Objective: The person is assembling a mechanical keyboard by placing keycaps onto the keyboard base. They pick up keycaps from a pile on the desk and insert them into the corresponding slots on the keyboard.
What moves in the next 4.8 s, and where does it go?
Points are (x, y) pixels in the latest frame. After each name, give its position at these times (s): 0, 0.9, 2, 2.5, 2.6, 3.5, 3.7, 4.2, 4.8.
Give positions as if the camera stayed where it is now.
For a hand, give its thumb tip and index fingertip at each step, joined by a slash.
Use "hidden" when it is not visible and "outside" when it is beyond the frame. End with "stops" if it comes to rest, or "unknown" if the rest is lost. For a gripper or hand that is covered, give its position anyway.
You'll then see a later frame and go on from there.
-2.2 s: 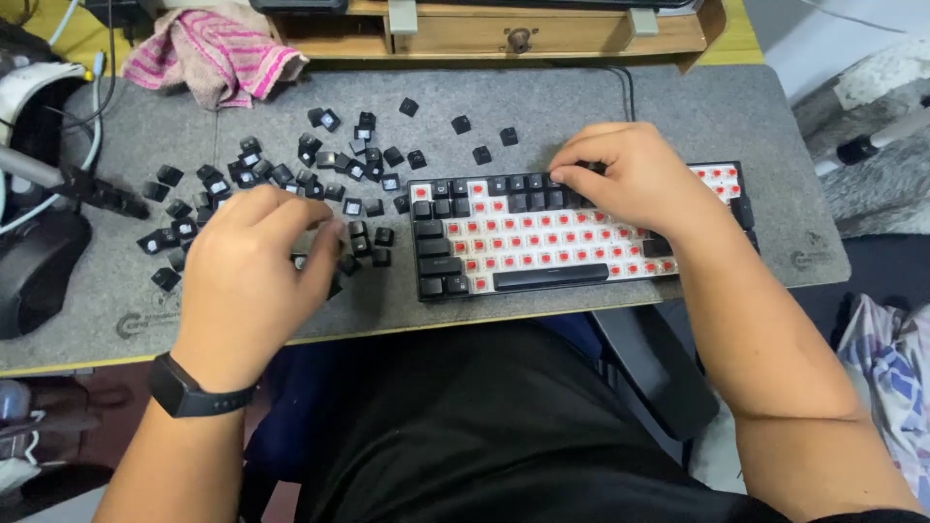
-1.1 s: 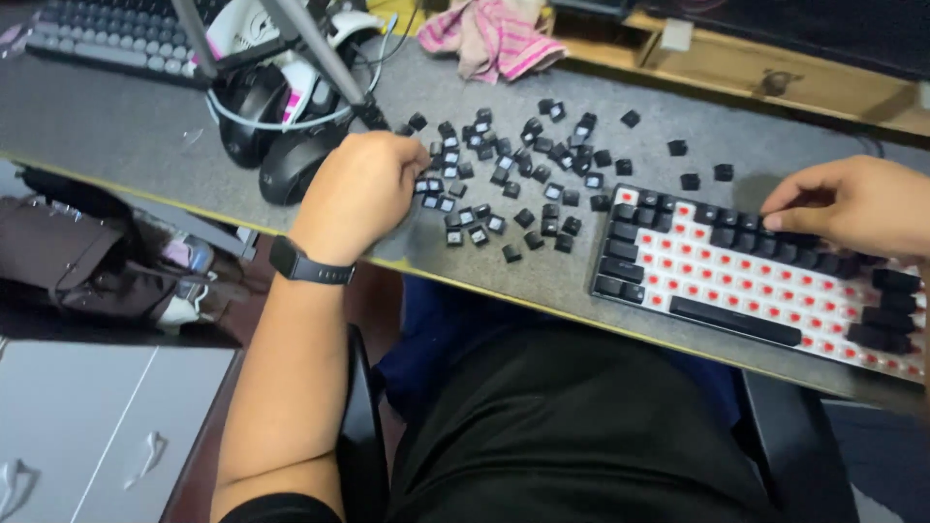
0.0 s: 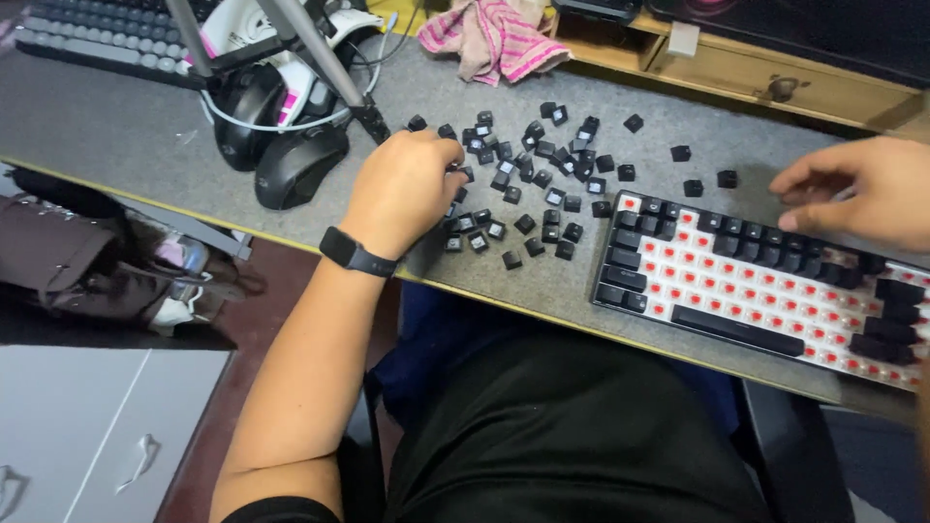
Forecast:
left hand: (460, 177)/(449, 171) (446, 194)/(438, 200) (458, 205)/(463, 208) (460, 230)/(455, 224) (453, 221)/(453, 225) (421, 198)/(430, 199) (421, 210)/(438, 208) (428, 212)/(440, 208) (401, 236)/(434, 212)
right hand: (783, 225)/(774, 188) (739, 187)/(731, 180) (719, 186)/(713, 185) (719, 187)/(714, 187) (721, 184)/(716, 183) (487, 200)/(478, 196) (495, 200)/(484, 200) (483, 202)/(478, 195) (467, 223)/(460, 222)

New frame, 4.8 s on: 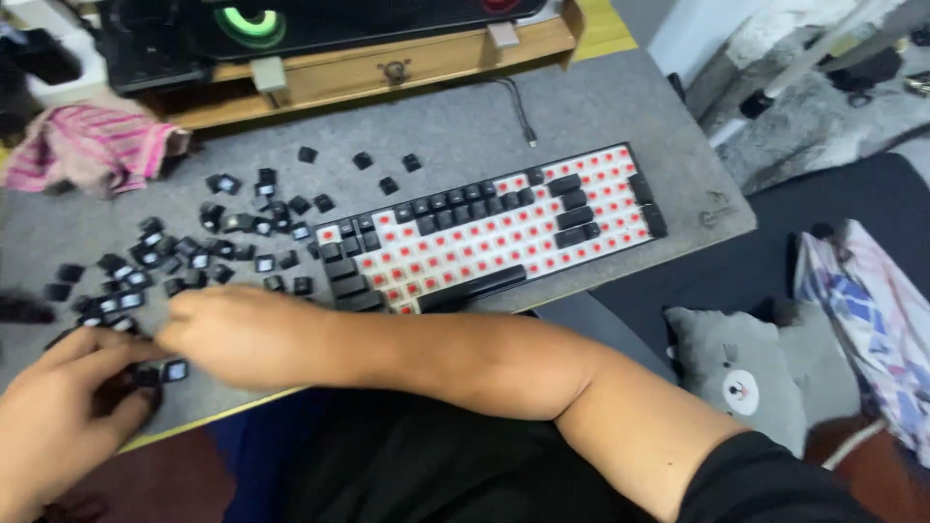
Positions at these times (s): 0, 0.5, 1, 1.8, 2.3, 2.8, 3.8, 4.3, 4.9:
black keycap: hidden (184, 341) (175, 344) (556, 236) (530, 276) (535, 277) hidden hidden (508, 287)
left hand: (145, 399)/(169, 350) (156, 376)/(153, 384) (169, 372)/(171, 366) (164, 374)/(174, 359) (153, 374)/(161, 357) (147, 377)/(169, 352) (74, 392)/(142, 340) (160, 369)/(138, 352) (311, 367)/(307, 334)
right hand: (194, 350)/(187, 352) (205, 347)/(189, 326) (202, 346)/(192, 326) (568, 244)/(570, 235) (534, 284)/(533, 275) (557, 301)/(536, 280) (518, 303)/(505, 265) (522, 310)/(517, 258) (387, 380)/(357, 369)

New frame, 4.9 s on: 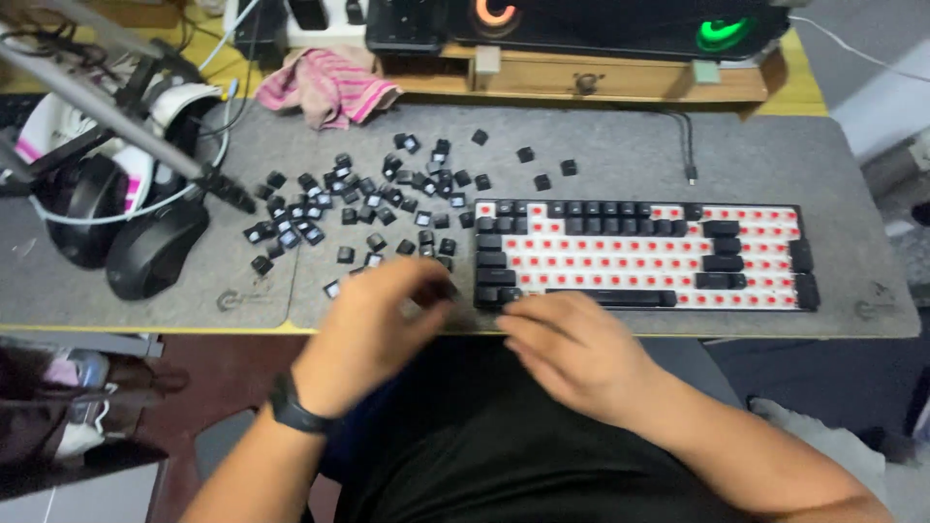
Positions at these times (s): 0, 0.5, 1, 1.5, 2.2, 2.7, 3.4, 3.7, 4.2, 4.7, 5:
black keycap: (440, 291) (506, 256) (563, 225) stops
left hand: (446, 311)/(453, 282) (507, 368)/(502, 317) (313, 253)/(308, 230) (294, 252)/(298, 250) (294, 253)/(298, 250) (290, 252)/(291, 246) (291, 252)/(294, 249) (296, 251)/(296, 248) (232, 242)/(244, 240) (238, 243)/(255, 224) (244, 246)/(234, 230)
right hand: (515, 344)/(497, 324) (506, 354)/(485, 342) (563, 235)/(563, 230) (564, 229)/(563, 223) (568, 232)/(558, 226) (581, 236)/(559, 227) (598, 230)/(571, 216) (591, 240)/(560, 228) (577, 259)/(556, 229) (574, 254)/(567, 221) (566, 249)/(565, 222)

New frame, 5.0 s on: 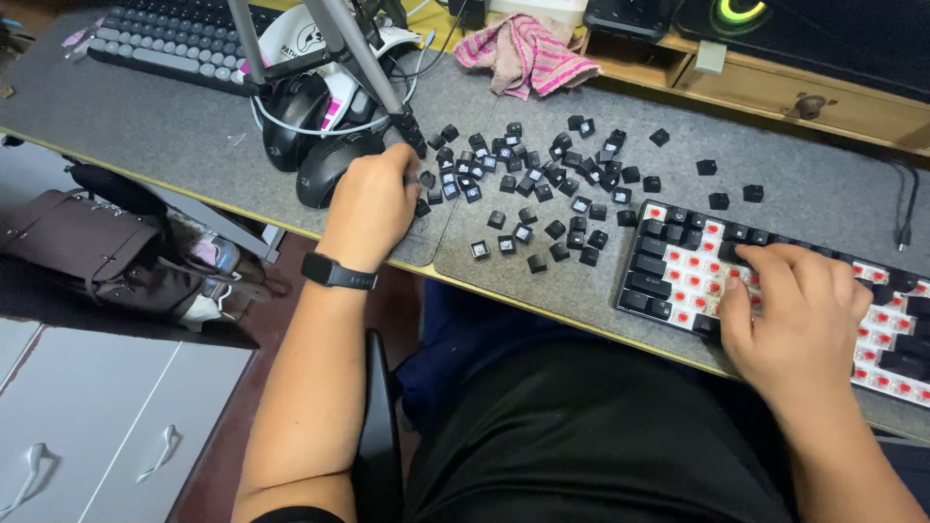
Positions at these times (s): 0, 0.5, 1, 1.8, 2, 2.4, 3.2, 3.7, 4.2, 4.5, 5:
left hand: (412, 189)/(409, 172) (353, 187)/(397, 160) (403, 180)/(445, 159) (435, 175)/(449, 179) (429, 167)/(443, 176) (433, 196)/(446, 192) (422, 169)/(445, 158) (445, 175)/(440, 173) (429, 172)/(433, 176) (453, 209)/(449, 204) (452, 188)/(457, 183)
right hand: (736, 281)/(742, 252) (732, 284)/(738, 255) (735, 283)/(740, 261) (738, 272)/(738, 256) (589, 229)/(572, 217) (486, 173)/(469, 169) (491, 176)/(470, 174) (497, 164)/(480, 167) (502, 194)/(493, 180) (498, 186)/(507, 188) (503, 185)/(489, 192)

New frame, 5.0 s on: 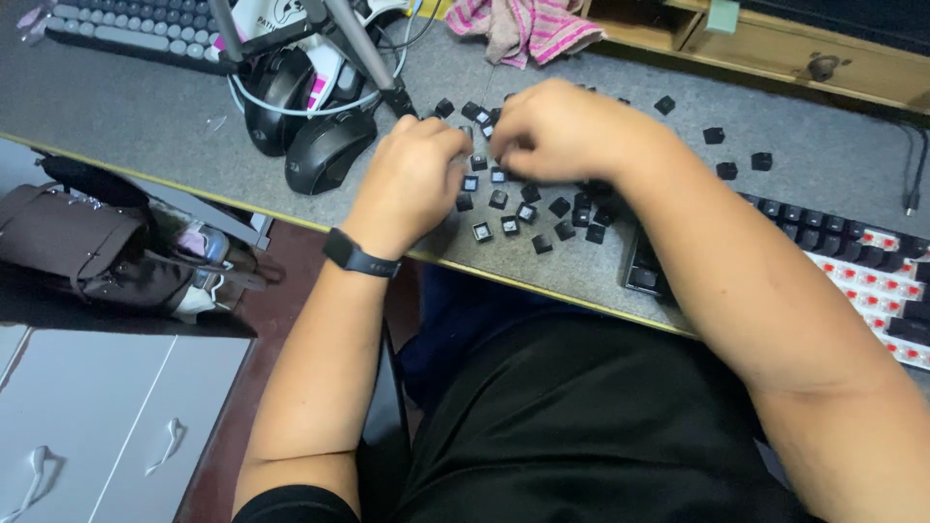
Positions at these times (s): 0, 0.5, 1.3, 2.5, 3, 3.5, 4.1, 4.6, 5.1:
left hand: (457, 163)/(463, 157) (475, 161)/(482, 145) (672, 170)/(675, 171) (673, 136)/(675, 148) (662, 181)/(677, 170) (674, 189)/(679, 179) (531, 173)/(555, 172) (413, 138)/(431, 131) (398, 169)/(428, 161)
right hand: (511, 158)/(497, 166) (529, 181)/(527, 177) (792, 197)/(771, 180) (773, 200)/(755, 188) (704, 202)/(706, 185) (695, 202)/(691, 185) (668, 242)/(671, 190) (680, 238)/(682, 194) (667, 228)/(677, 188)

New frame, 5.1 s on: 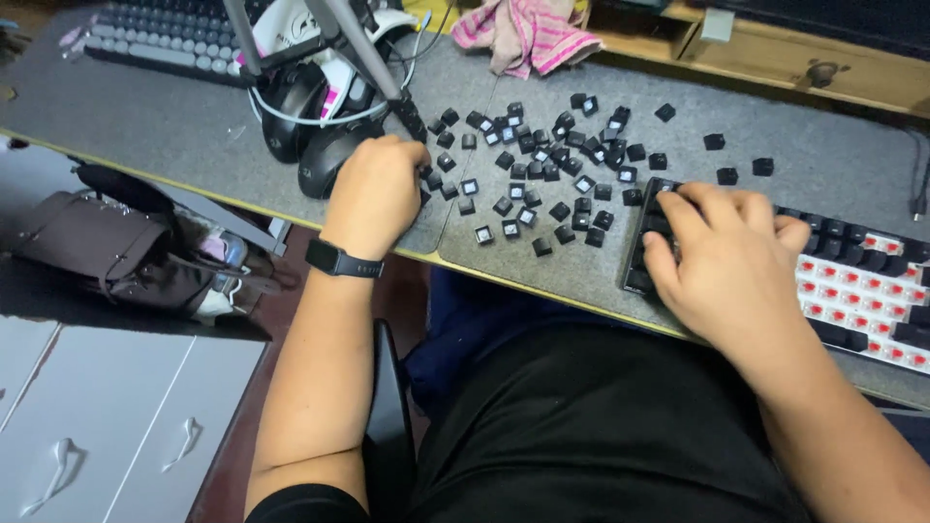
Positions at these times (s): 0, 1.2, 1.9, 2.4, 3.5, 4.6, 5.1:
black keycap: hidden (637, 285) (647, 286) (640, 291) outside outside outside
left hand: (393, 180)/(422, 173) (615, 299)/(626, 277) (630, 281)/(656, 264) (617, 293)/(613, 290) (561, 234)/(567, 238) (560, 246)/(571, 245) (560, 248)/(571, 244)
right hand: (650, 237)/(661, 198) (642, 296)/(648, 284) (643, 301)/(658, 275) (652, 307)/(664, 293) outside outside outside

